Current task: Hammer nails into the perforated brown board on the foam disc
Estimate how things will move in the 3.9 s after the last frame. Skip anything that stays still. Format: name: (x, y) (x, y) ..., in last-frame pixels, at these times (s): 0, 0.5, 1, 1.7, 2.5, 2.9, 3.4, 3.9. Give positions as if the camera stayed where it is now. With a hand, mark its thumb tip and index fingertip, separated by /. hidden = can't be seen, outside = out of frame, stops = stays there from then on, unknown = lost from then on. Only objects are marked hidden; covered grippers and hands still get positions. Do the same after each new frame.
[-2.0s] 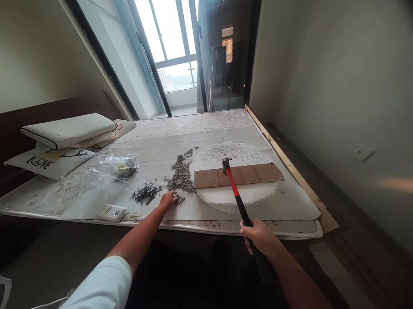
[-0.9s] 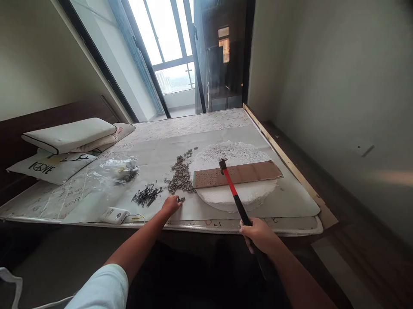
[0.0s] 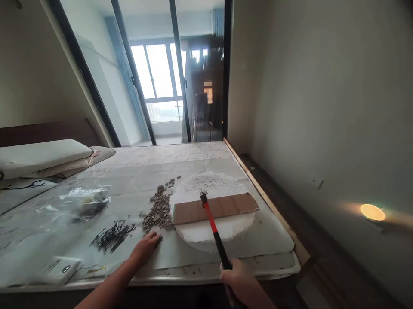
claw hammer with red and black handle: (219, 242) (216, 240) (214, 237) (224, 251) (227, 248) (228, 247) (230, 242) (230, 243)
small metal nail: hidden hidden hidden hidden (158, 220) (196, 203) stops
left hand: (153, 243)/(162, 238) (153, 242)/(162, 239) (153, 241)/(159, 244) (157, 246)/(158, 242) (162, 220)/(162, 221) (200, 202)/(198, 207) stops

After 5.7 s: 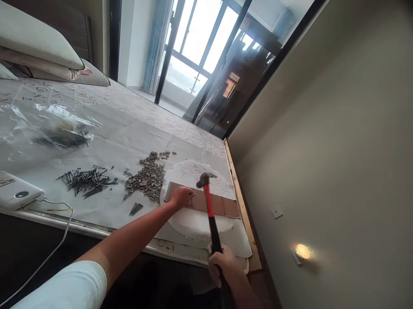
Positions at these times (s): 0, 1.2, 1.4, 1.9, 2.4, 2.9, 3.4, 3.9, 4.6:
claw hammer with red and black handle: (214, 228) (217, 229) (217, 237) (219, 241) (221, 239) stops
small metal nail: hidden hidden hidden hidden hidden (154, 194) (194, 187) (198, 191) (196, 194)

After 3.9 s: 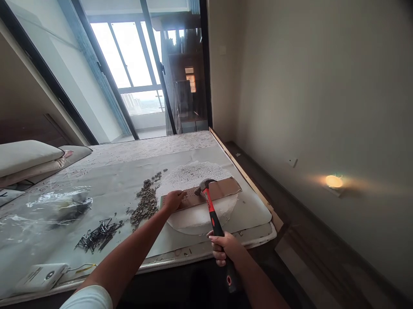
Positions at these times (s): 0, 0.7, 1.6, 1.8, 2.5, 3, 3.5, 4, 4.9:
claw hammer with red and black handle: (216, 224) (214, 226) (207, 215) (198, 227) (205, 226) (219, 230) (219, 228) (223, 226) (223, 223)
small metal nail: (185, 195) (187, 198) (173, 196) (172, 197) hidden hidden hidden hidden hidden
small metal nail: hidden hidden hidden hidden hidden hidden (140, 230) (169, 197) (189, 192)
left hand: (186, 192)/(184, 200) (187, 195)/(187, 202) (173, 193)/(174, 196) (172, 192)/(172, 196) (166, 191)/(168, 194) (144, 240)/(143, 243) (142, 233)/(140, 235) (171, 193)/(171, 204) (190, 190)/(187, 198)
right hand: (208, 238)/(209, 236) (206, 240)/(208, 238) (204, 241)/(203, 232) (199, 250)/(200, 243) (204, 248)/(203, 242) (213, 247)/(208, 239) (215, 247)/(209, 237) (218, 244)/(214, 237) (221, 241)/(216, 235)

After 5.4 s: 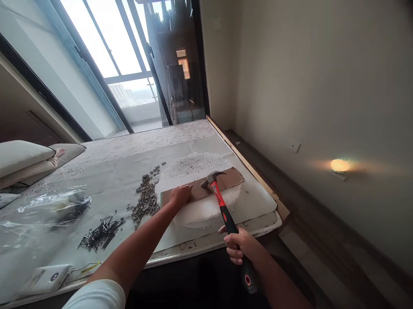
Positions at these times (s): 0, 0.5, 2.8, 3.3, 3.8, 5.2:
claw hammer with red and black handle: (228, 219) (223, 224) (204, 224) (209, 221) (207, 221) (232, 213)
left hand: (192, 187)/(187, 193) (190, 188)/(186, 194) (185, 206)/(181, 202) (169, 214)/(167, 206) (144, 239)/(144, 237) (177, 191)/(179, 189)
right hand: (225, 239)/(220, 232) (221, 245)/(217, 236) (211, 251)/(209, 244) (210, 244)/(209, 237) (211, 247)/(208, 241) (231, 233)/(228, 224)

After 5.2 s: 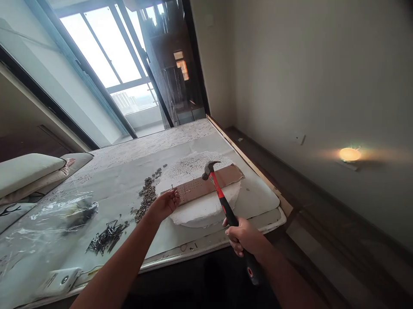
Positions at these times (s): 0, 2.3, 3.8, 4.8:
claw hammer with red and black handle: (228, 212) (219, 214) (202, 218) (210, 212)
small metal nail: (173, 189) (191, 190) (188, 196) hidden
left hand: (175, 193)/(177, 191) (194, 188)/(190, 195) (186, 204)/(180, 199) (185, 204)/(181, 200)
right hand: (227, 233)/(225, 223) (222, 238)/(220, 228) (210, 243)/(208, 233) unknown

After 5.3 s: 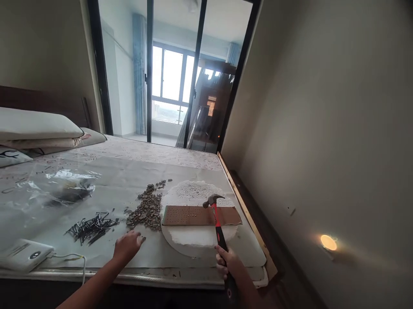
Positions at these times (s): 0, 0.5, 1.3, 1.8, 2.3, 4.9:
claw hammer with red and black handle: (221, 238) (223, 239) (226, 239) (229, 240) (229, 239) (222, 236)
small metal nail: hidden hidden (166, 218) (199, 207) (201, 207) (198, 215)
left hand: (142, 236)/(142, 234) (136, 246)/(138, 244) (167, 215)/(160, 227) (199, 205)/(196, 212) (202, 206)/(196, 213) (190, 224)/(188, 220)
right hand: (215, 243)/(218, 251) (217, 248)/(220, 252) (220, 248)/(221, 249) (222, 247)/(223, 248) (222, 246)/(223, 247) (222, 263)/(218, 252)

